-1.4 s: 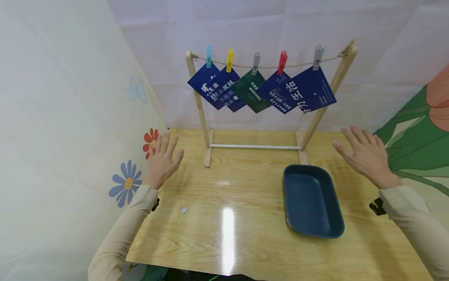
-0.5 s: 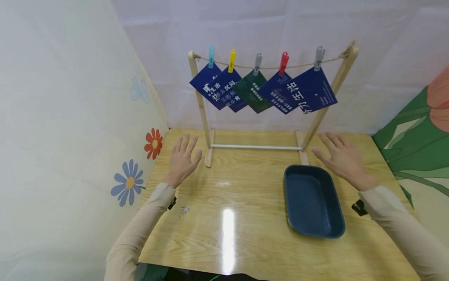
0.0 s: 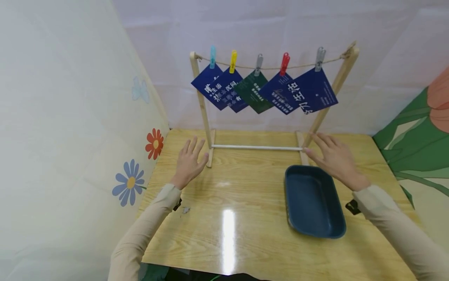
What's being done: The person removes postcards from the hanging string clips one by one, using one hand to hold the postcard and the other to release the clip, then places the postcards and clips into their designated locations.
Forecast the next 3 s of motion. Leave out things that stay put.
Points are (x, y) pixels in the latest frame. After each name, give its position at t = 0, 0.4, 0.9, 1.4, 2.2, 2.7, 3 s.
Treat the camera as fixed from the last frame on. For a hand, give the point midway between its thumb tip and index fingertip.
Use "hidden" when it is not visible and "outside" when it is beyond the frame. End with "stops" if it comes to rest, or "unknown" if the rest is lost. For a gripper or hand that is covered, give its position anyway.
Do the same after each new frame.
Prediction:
left hand: (214, 147) (217, 145) (220, 141) (226, 132) (223, 122) (222, 116) (222, 114)
right hand: (318, 143) (312, 142) (300, 140) (288, 137) (266, 113) (251, 98) (244, 83)

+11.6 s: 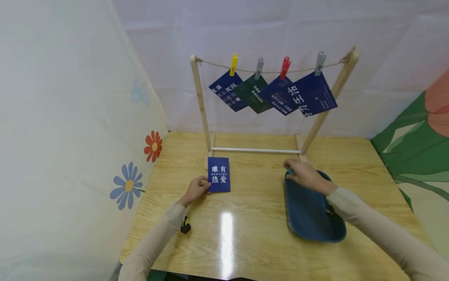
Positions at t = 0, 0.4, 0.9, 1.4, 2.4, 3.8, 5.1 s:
blue postcard with four large characters: (219, 175) (221, 181) (224, 190) (226, 192) stops
light blue clothespin: (290, 172) (296, 179) (300, 186) stops
left hand: (220, 183) (221, 189) (224, 196) (225, 191) (226, 196) (227, 194) (237, 169)
right hand: (295, 172) (301, 178) (308, 183) (309, 184) (310, 181) (312, 180) (305, 152)

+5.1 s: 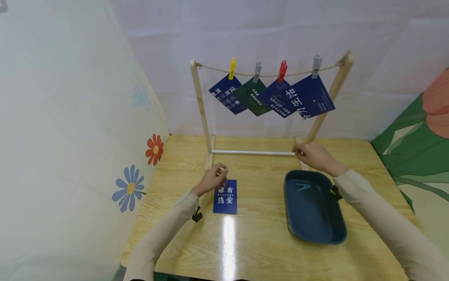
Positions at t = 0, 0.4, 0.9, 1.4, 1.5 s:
left hand: (237, 170) (244, 156) (246, 140) (246, 126) (246, 124)
right hand: (304, 154) (295, 147) (281, 137) (266, 124) (263, 120)

